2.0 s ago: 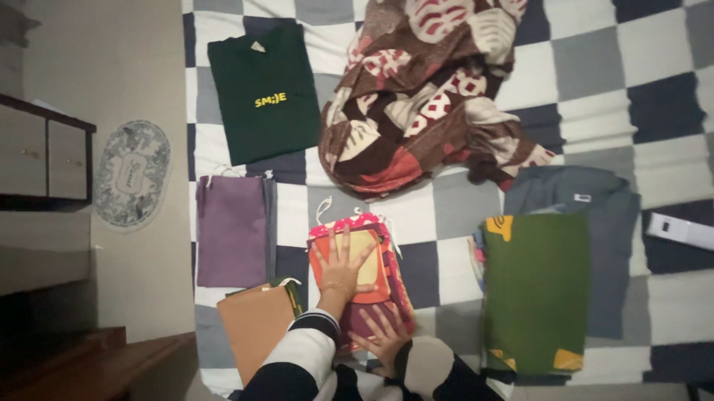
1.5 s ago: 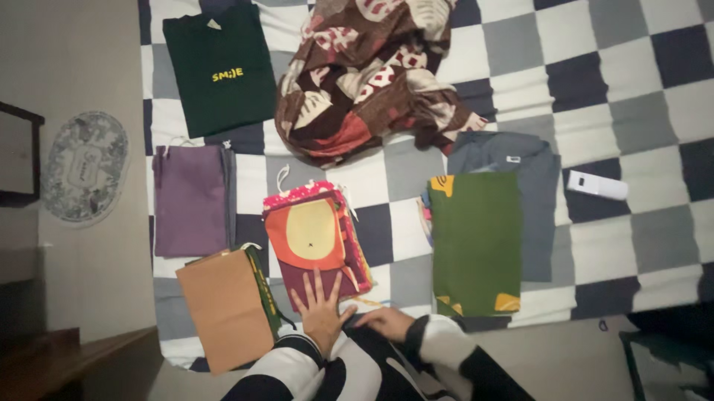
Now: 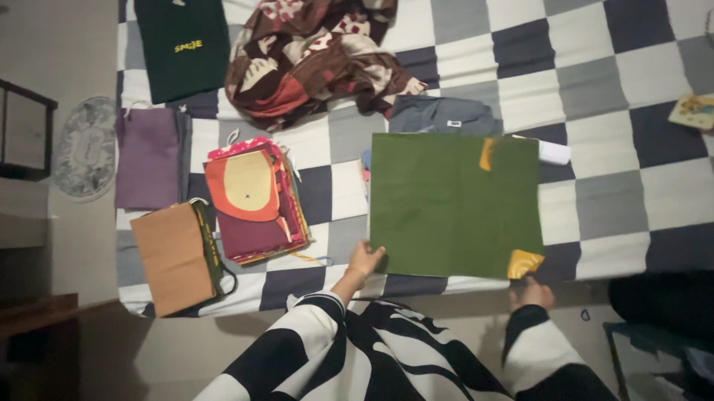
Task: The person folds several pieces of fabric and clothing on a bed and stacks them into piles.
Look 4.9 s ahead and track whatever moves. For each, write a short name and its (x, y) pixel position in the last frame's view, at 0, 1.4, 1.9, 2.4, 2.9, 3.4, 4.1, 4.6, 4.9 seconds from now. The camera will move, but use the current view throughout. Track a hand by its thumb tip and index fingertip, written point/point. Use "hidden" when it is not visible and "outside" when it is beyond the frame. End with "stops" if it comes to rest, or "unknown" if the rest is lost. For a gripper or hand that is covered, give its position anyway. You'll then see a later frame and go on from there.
green cloth with yellow spiral squares: (455, 206) (411, 225) (408, 226) (413, 226) (422, 224) (422, 224) (396, 227) (418, 229) (412, 236)
left hand: (384, 249)/(368, 243) (339, 270)/(338, 269) (338, 273)/(334, 273) (332, 271)/(321, 262) (349, 254)/(337, 239) (394, 224)/(385, 212) (337, 230)/(347, 224) (359, 235)/(345, 224) (384, 189)/(372, 161)
right hand: (530, 273)/(542, 275) (432, 253)/(459, 247) (435, 249)/(456, 241) (462, 243)/(476, 222) (514, 234)/(520, 226) (401, 248)/(399, 227) (398, 265)/(394, 250) (498, 230)/(505, 231) (498, 229)/(505, 230)

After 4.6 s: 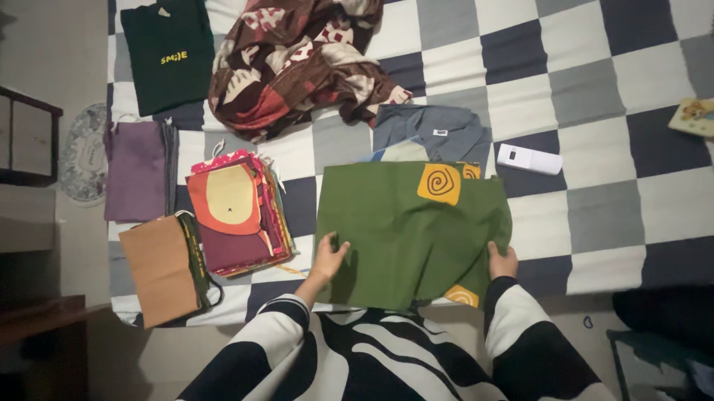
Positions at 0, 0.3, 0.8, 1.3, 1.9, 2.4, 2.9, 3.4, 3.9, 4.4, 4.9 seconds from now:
green cloth with yellow spiral squares: (411, 234) (405, 240) (400, 244) (395, 245) (388, 241) (390, 239) (381, 243) (387, 195) (273, 206) (215, 360) (198, 383)
left hand: (348, 241)/(335, 229) (373, 196)/(362, 167) (364, 195)/(358, 187) (356, 188)/(353, 165) (343, 193)/(337, 201) (333, 194)/(328, 181) (325, 216)/(314, 207) (274, 248)/(264, 234) (251, 237)/(255, 227) (172, 283)/(174, 262) (159, 331)/(167, 316)
right hand: (490, 239)/(498, 240) (490, 238)/(499, 238) (484, 241)/(488, 243) (457, 238)/(470, 237) (460, 221)/(470, 220) (460, 217)/(473, 216) (462, 249)/(453, 231) (454, 162)/(452, 147) (263, 144)/(281, 132) (204, 335)/(216, 321) (215, 372)/(222, 364)

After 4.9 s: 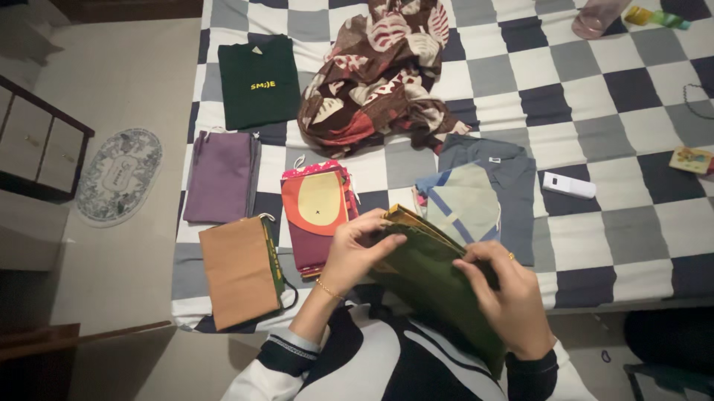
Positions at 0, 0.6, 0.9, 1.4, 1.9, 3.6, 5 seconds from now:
green cloth with yellow spiral squares: (437, 278) (442, 277) (448, 280) (459, 262) (462, 263) (486, 238) (499, 217)
left hand: (401, 239)/(400, 232) (409, 233)/(388, 237) (407, 231)/(385, 235) (362, 200)/(342, 210) (378, 213)/(361, 214) (351, 213)/(354, 205) (319, 160)/(318, 151)
right hand: (460, 265)/(470, 257) (462, 266)/(470, 254) (472, 280)/(481, 269) (544, 295)/(559, 286) (535, 287)/(556, 260) (628, 238)/(679, 222) (674, 219)/(662, 210)

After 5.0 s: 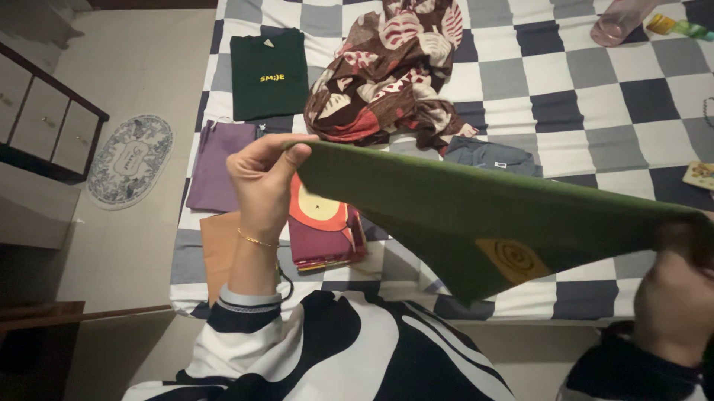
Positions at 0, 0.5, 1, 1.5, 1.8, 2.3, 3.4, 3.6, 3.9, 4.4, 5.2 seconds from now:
green cloth with yellow spiral squares: (491, 217) (562, 252) (528, 218) (454, 236) (448, 238) (425, 243) (432, 246) (437, 246) (438, 244) (446, 242) (481, 251)
left hand: (311, 149)/(311, 140) (442, 286)/(470, 267) (452, 268)/(445, 262) (382, 258)/(380, 252) (372, 253)/(368, 245) (328, 256)/(332, 256) (331, 267)/(327, 262) (347, 266)/(343, 265) (361, 236)/(354, 244) (375, 240)/(378, 235) (474, 250)/(473, 243)
right hand: (675, 231)/(664, 221) (706, 233)/(693, 227) (600, 111)/(609, 98) (400, 257)/(409, 243) (421, 253)/(416, 247) (501, 283)/(507, 281) (509, 261)/(516, 267) (510, 267)/(523, 269) (462, 248)/(469, 233) (424, 238)/(428, 224) (507, 249)/(478, 247)

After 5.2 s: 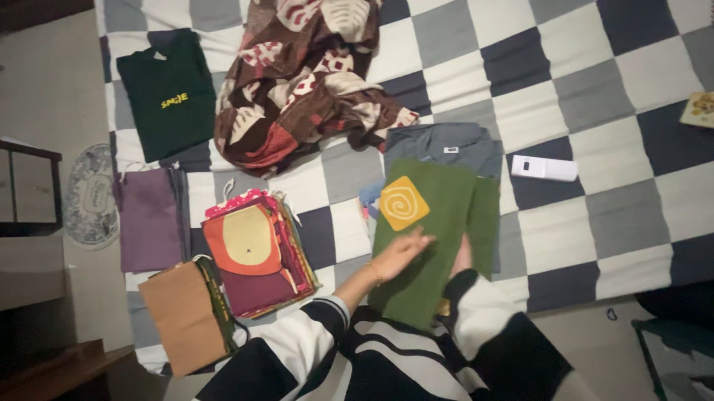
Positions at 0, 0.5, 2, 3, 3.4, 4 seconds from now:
green cloth with yellow spiral squares: (433, 239) (435, 242) (406, 237) (402, 261) (381, 256) (392, 256)
left hand: (420, 246)/(422, 235) (374, 232)/(359, 214) (363, 211)/(367, 212) (326, 241)/(330, 234) (335, 276)/(332, 267) (391, 282)/(385, 247)
right hand: (462, 230)/(433, 231) (468, 247)/(475, 248) (390, 296)/(384, 247) (489, 189)/(496, 177) (411, 246)/(413, 227) (398, 242)/(382, 241)

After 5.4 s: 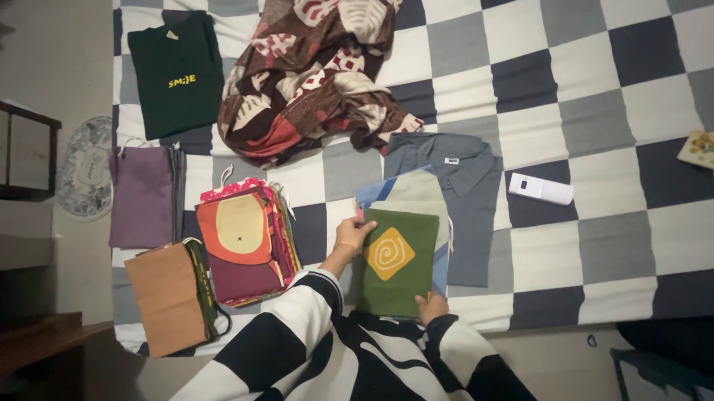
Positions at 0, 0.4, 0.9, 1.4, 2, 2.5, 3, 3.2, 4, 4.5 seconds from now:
green cloth with yellow spiral squares: (398, 263) (402, 262) (384, 302) (266, 288) (159, 245) (218, 229) (216, 235) (212, 237) (216, 230) (216, 230)
left hand: (375, 225)/(366, 227) (379, 226)/(371, 222) (380, 275)/(383, 264) (264, 308)/(272, 297) (182, 277)/(189, 261) (205, 268)/(202, 265) (208, 274)/(199, 272) (207, 274)/(200, 271) (222, 308)/(227, 310) (262, 290)/(265, 288)
right hand: (414, 293)/(424, 294) (421, 288)/(438, 280) (383, 272)/(384, 263) (286, 219)/(287, 212) (140, 182)/(143, 164) (264, 262)/(281, 255) (267, 271)/(278, 262) (261, 272)/(267, 258) (364, 301)/(391, 289) (400, 302)/(417, 297)

